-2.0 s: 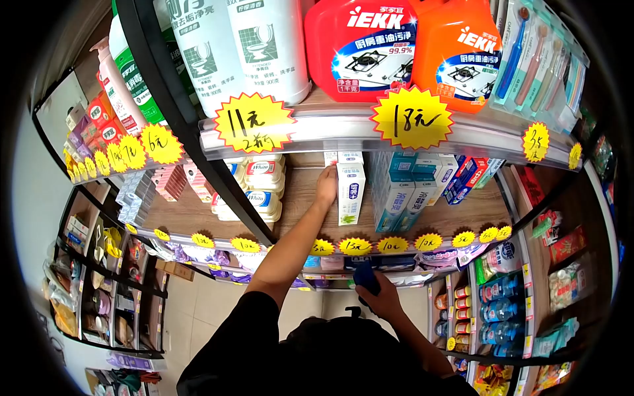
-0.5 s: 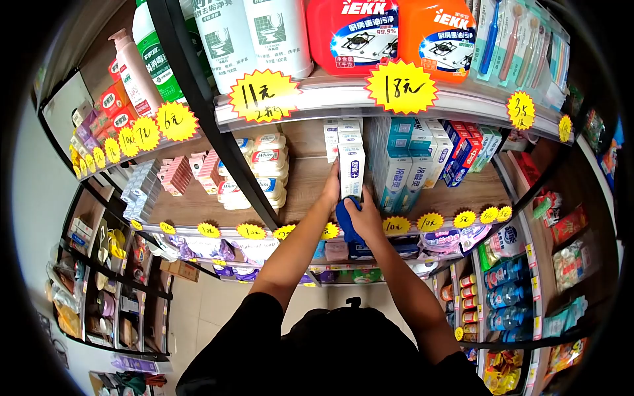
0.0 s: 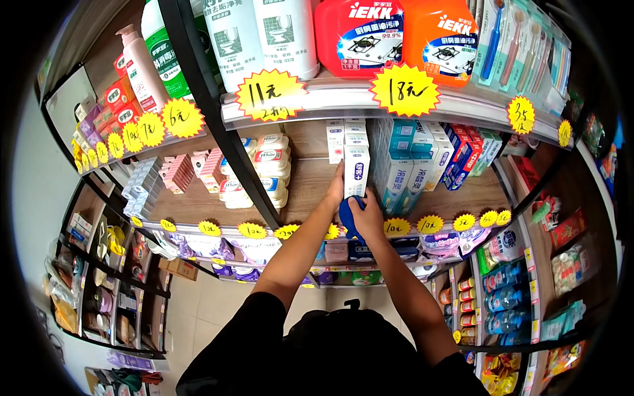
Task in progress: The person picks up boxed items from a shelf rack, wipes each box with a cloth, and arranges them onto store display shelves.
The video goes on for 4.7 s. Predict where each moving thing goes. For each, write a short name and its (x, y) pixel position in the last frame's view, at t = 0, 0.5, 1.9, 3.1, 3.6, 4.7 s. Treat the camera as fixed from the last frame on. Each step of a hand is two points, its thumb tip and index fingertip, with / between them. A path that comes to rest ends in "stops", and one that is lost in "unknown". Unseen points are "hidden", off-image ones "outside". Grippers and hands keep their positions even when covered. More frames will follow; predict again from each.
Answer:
blue cloth: (350, 216) (352, 215) (351, 218) (346, 249) (338, 253) (200, 357)
left hand: (342, 162)/(357, 164) (342, 159)/(361, 164) (340, 160)/(362, 166) (336, 157)/(325, 148) (330, 163)/(320, 157) (185, 354)/(188, 348)
right hand: (352, 200)/(364, 189) (354, 198)/(367, 187) (347, 198)/(363, 180) (349, 233)/(361, 215) (343, 240)/(348, 231) (202, 346)/(201, 334)

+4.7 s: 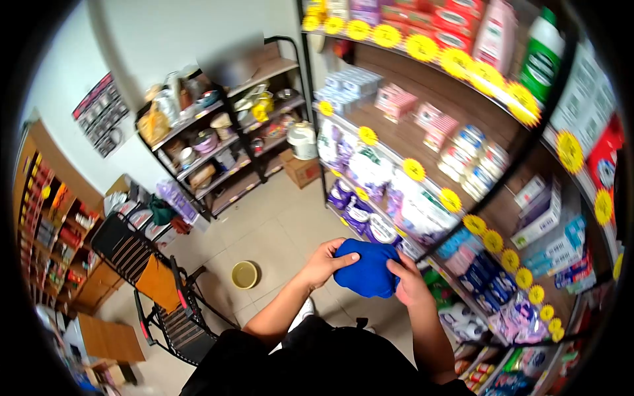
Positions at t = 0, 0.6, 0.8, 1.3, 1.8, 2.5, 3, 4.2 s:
blue cloth: (368, 268) (239, 224) (240, 199) (246, 132) (251, 104) (246, 91) (253, 81) (236, 74)
left hand: (358, 255)/(360, 252) (232, 210)/(235, 212) (227, 192)/(232, 195) (229, 128)/(234, 130) (233, 71)/(232, 71) (239, 66)/(235, 63) (242, 60)/(238, 57) (233, 61)/(241, 62)
right hand: (389, 260)/(381, 248) (242, 219)/(243, 218) (241, 193)/(244, 193) (252, 125)/(249, 128) (257, 98)/(254, 101) (250, 85)/(250, 89) (256, 76)/(256, 79) (236, 80)/(237, 71)

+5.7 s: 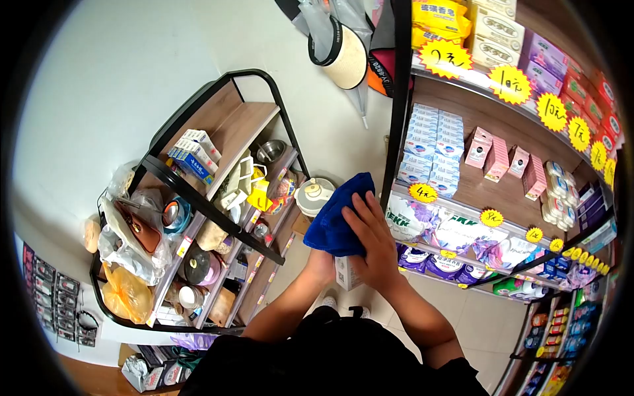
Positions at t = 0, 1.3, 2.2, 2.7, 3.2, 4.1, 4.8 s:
blue cloth: (337, 218) (322, 309) outside outside outside (545, 349) hidden
white and purple toothpaste box with red flower print: (346, 269) (348, 268) (468, 372) (503, 390) (537, 373) (569, 321) hidden
left hand: (330, 217)/(350, 202) (346, 250)/(366, 257) (466, 348)/(478, 353) (505, 371)/(508, 381) (536, 358)/(538, 366) (567, 308)/(567, 315) unknown
right hand: (351, 245)/(345, 210) (317, 322)/(328, 306) outside outside outside/(510, 395) (536, 356)/(550, 349) unknown

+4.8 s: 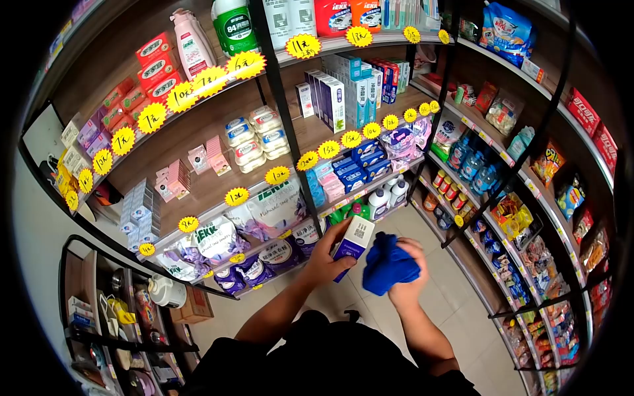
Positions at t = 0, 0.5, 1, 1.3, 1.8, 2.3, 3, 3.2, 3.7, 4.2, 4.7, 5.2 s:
blue cloth: (387, 264) (380, 225) (355, 187) (348, 191) (385, 172) (394, 187) (354, 205) (347, 200) (344, 216) (364, 179) (375, 158) (365, 158)
white and purple toothpaste box with red flower print: (354, 246) (358, 234) (356, 209) (367, 206) (386, 199) (352, 194) (314, 200) (297, 198) (308, 191) (337, 148) (323, 104) (313, 105)
left hand: (358, 262)/(347, 217) (369, 249)/(370, 215) (352, 223)/(349, 191) (346, 208)/(339, 175) (396, 217)/(373, 186) (319, 195)/(336, 176) (282, 201)/(302, 182) (270, 195)/(292, 182) (302, 182)/(296, 170) (346, 155)/(332, 141) (327, 112)/(314, 101) (316, 112)/(304, 102)
right hand: (384, 261)/(394, 246) (383, 229)/(384, 208) (364, 189)/(357, 169) (356, 194)/(341, 176) (392, 173)/(383, 156) (394, 184)/(392, 170) (357, 203)/(358, 189) (347, 201)/(345, 180) (331, 216)/(330, 202) (353, 170)/(352, 165) (369, 153)/(365, 148) (365, 155)/(358, 153)

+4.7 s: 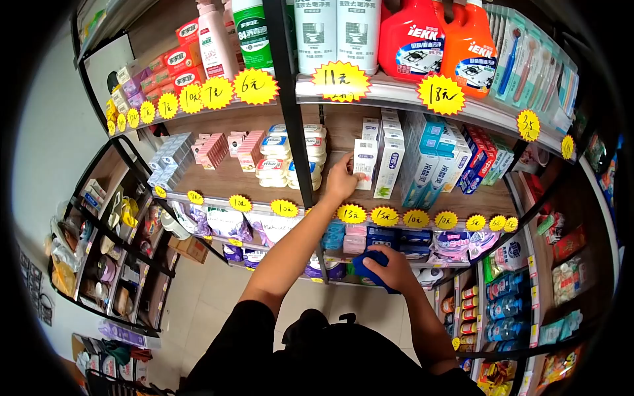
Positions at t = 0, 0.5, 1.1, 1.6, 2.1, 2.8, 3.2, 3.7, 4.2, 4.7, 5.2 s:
blue cloth: (371, 268) (360, 262) (355, 249) (356, 249) (364, 252) (239, 273) (155, 287) (118, 275) (118, 257) (104, 239) (95, 233)
white and purple toothpaste box with red flower print: (364, 164) (368, 151) (369, 146) (369, 146) (368, 146) (368, 146) (368, 146) hidden hidden hidden hidden
left hand: (364, 176)/(357, 154) (367, 162)/(361, 142) (369, 152)/(364, 140) (370, 153)/(362, 137) (356, 164)/(350, 155) (233, 275)/(228, 260) (154, 297)/(157, 287) (124, 287)/(120, 277) (114, 261)/(105, 256) (102, 243)/(98, 241) (91, 236)/(94, 233)
right hand: (366, 261)/(372, 248) (359, 260)/(361, 248) (354, 248)/(357, 237) (355, 249)/(357, 238) (362, 246)/(367, 232) (243, 267)/(240, 256) (157, 280)/(158, 276) (113, 263)/(114, 259) (120, 250)/(121, 243) (107, 235)/(109, 231) (95, 224)/(97, 221)

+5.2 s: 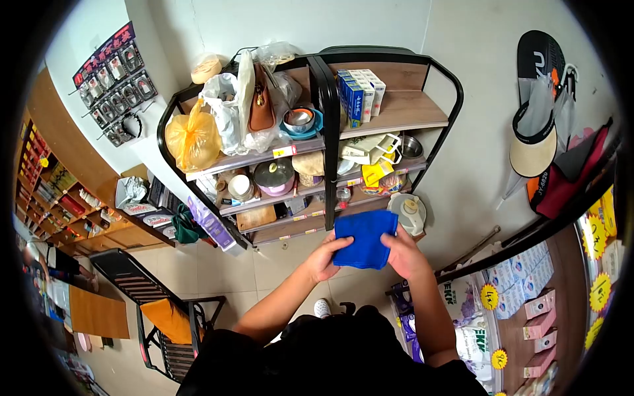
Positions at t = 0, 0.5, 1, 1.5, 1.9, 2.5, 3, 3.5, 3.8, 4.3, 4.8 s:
blue cloth: (364, 239) (361, 189) (394, 149) (402, 139) (399, 134) (419, 125) (425, 108) (370, 117) (354, 131) (345, 153) (416, 186)
white and purple toothpaste box with red flower print: (377, 98) (377, 98) (377, 98) (377, 96) (377, 97) (393, 86) (384, 125) (357, 147) (345, 164) (339, 184) (380, 204)
left hand: (351, 238)/(357, 228) (358, 188)/(349, 162) (393, 122)/(391, 111) (379, 89)/(371, 79) (379, 91)/(372, 79) (397, 84)/(390, 74) (395, 117)/(385, 105) (366, 136)/(361, 121) (347, 155)/(344, 139) (345, 175)/(345, 154) (384, 207)/(382, 185)
right hand: (384, 234)/(382, 216) (385, 188)/(379, 180) (402, 145)/(391, 142) (412, 137)/(403, 131) (408, 131)/(400, 126) (426, 122)/(414, 118) (416, 109)/(419, 100) (365, 121)/(367, 109) (350, 135)/(354, 123) (340, 160)/(345, 140) (404, 186)/(413, 175)

